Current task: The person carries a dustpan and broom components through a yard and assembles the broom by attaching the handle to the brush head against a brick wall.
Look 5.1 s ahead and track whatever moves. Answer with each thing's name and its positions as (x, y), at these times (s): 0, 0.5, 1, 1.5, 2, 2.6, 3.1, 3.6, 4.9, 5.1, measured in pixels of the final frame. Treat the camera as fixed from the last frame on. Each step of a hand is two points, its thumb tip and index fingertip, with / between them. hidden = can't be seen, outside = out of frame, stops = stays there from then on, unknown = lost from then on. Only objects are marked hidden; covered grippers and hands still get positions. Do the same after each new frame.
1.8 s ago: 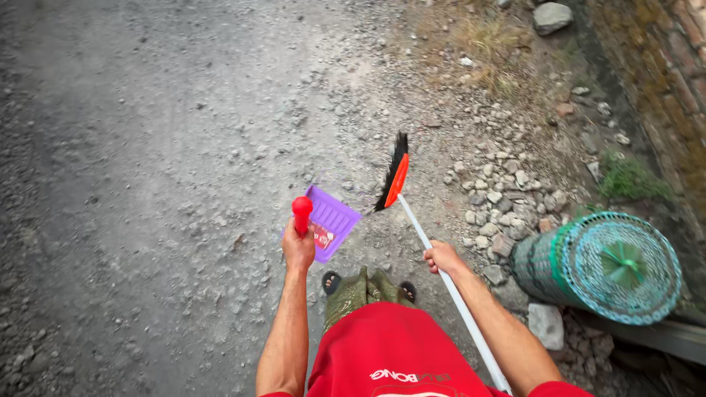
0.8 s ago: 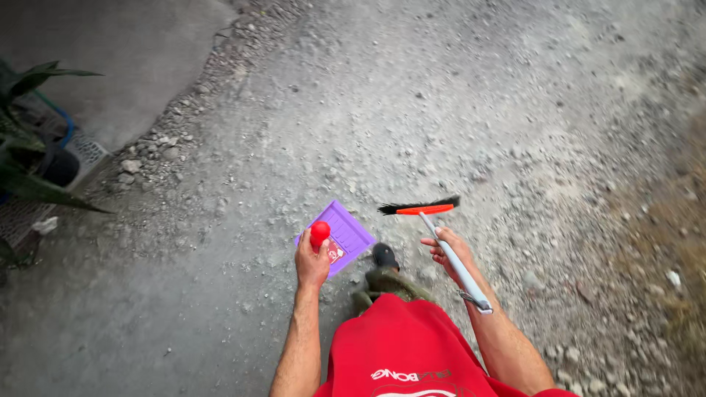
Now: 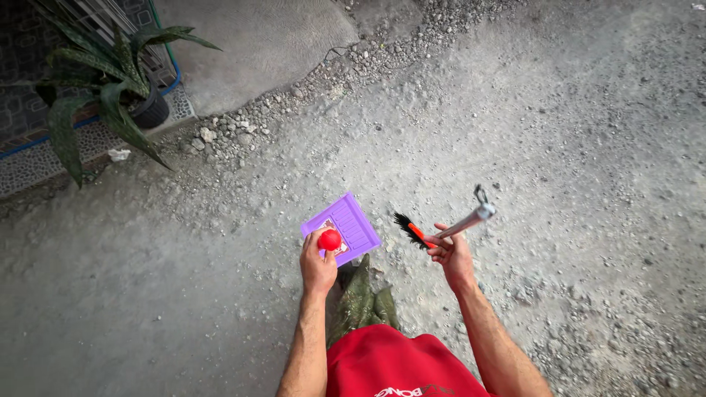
purple dustpan with red and yellow handle: (342, 229) (302, 158) (264, 98) (245, 24) outside outside outside outside outside outside
broom with orange head and white handle: (441, 234) (406, 158) (363, 89) (335, 17) outside outside outside outside outside outside
left hand: (331, 245)/(328, 230) (291, 171)/(287, 157) (254, 99)/(248, 89) (240, 33)/(230, 19) outside outside outside outside outside outside
right hand: (455, 231)/(438, 226) (398, 162)/(401, 155) (356, 85)/(358, 86) (327, 15)/(329, 17) outside outside outside outside outside outside

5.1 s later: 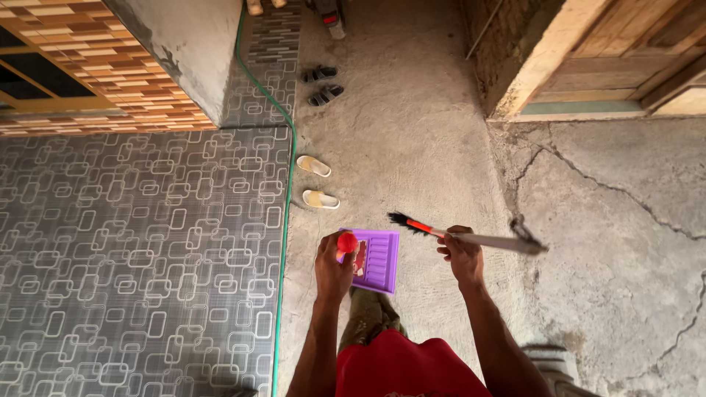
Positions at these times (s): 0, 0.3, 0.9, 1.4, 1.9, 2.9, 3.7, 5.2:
purple dustpan with red and yellow handle: (368, 259) (354, 189) (327, 85) (332, 20) outside outside outside (249, 152)
broom with orange head and white handle: (460, 237) (441, 184) (409, 88) (392, 16) outside outside outside outside
left hand: (355, 245)/(348, 232) (343, 179)/(337, 168) (321, 78)/(318, 68) (326, 17)/(323, 7) outside outside outside (200, 49)/(192, 49)
right hand: (449, 234)/(449, 231) (430, 184)/(431, 182) (398, 89)/(400, 87) (382, 13)/(382, 19) outside outside outside outside

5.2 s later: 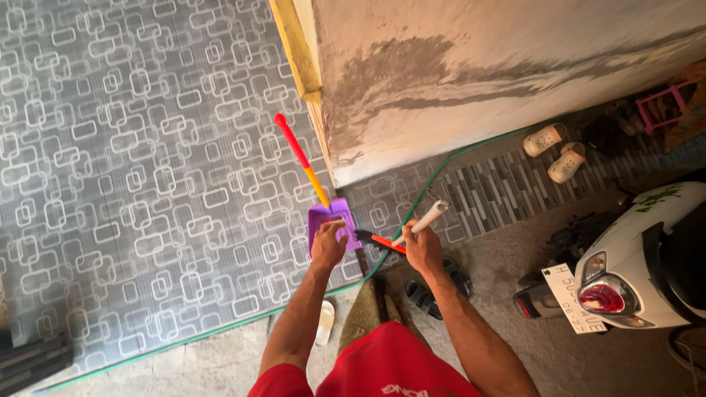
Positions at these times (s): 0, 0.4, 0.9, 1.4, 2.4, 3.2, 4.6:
broom with orange head and white handle: (413, 230) (408, 235) (441, 250) (518, 323) outside outside outside
left hand: (348, 237)/(344, 224) (345, 245)/(339, 233) (396, 255)/(396, 240) (506, 330)/(520, 311) outside outside outside
right hand: (404, 226)/(407, 229) (400, 231)/(403, 232) (431, 245)/(433, 248) (517, 316)/(516, 316) outside outside outside

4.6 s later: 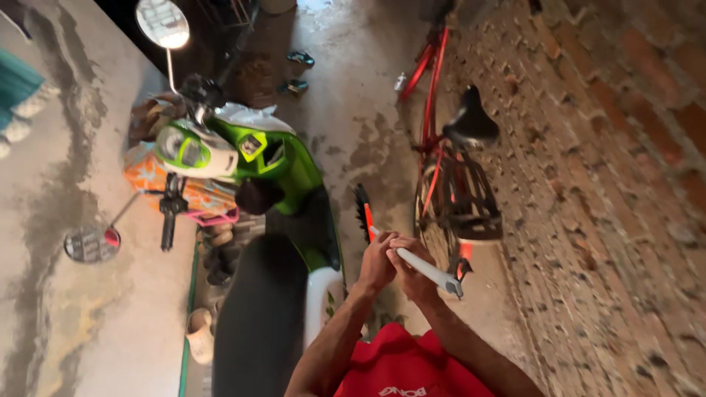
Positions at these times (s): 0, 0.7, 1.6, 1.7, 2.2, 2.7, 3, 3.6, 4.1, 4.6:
broom with orange head and white handle: (395, 249) (357, 130) (336, 7) outside outside outside outside outside outside outside
left hand: (404, 254)/(402, 241) (366, 141)/(366, 132) (344, 16)/(345, 8) (341, 8)/outside outside outside outside outside outside outside
right hand: (389, 252)/(394, 245) (355, 132)/(357, 125) (334, 3)/outside outside outside outside outside outside outside outside

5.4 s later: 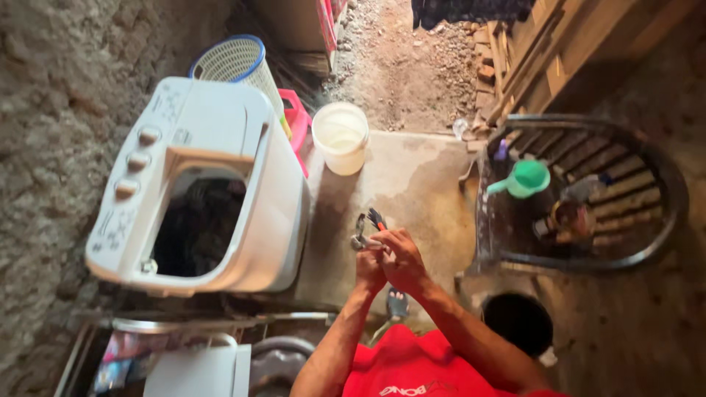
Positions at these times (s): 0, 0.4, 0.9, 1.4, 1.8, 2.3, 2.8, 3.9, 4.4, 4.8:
broom with orange head and white handle: (373, 239) (369, 146) (354, 66) (350, 13) outside outside outside outside outside outside
left hand: (390, 250)/(388, 256) (385, 157)/(387, 165) (372, 84)/(371, 87) (364, 28)/(364, 25) outside outside outside outside outside outside
right hand: (382, 254)/(373, 240) (379, 148)/(371, 131) (353, 53)/(348, 39) outside outside outside outside outside outside outside

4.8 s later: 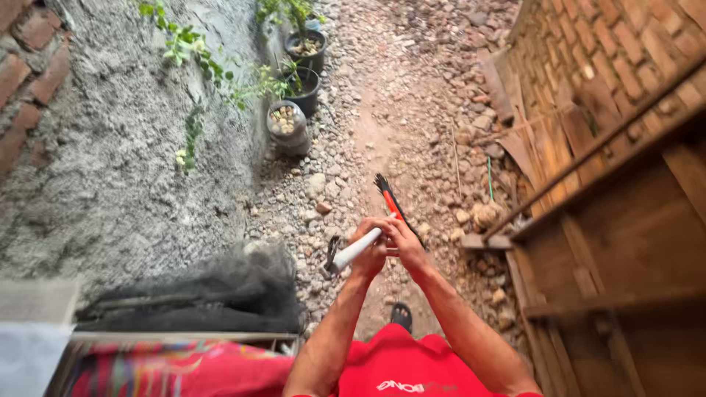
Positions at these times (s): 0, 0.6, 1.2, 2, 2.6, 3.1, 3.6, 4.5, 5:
broom with orange head and white handle: (375, 233) (397, 139) (375, 63) (388, 1) outside outside outside outside outside
left hand: (382, 232)/(387, 230) (408, 133)/(410, 128) (384, 53)/(385, 49) outside outside outside outside outside outside
right hand: (392, 231)/(383, 225) (412, 136)/(404, 132) (386, 70)/(384, 62) (402, 3)/(400, 4) outside outside outside outside outside

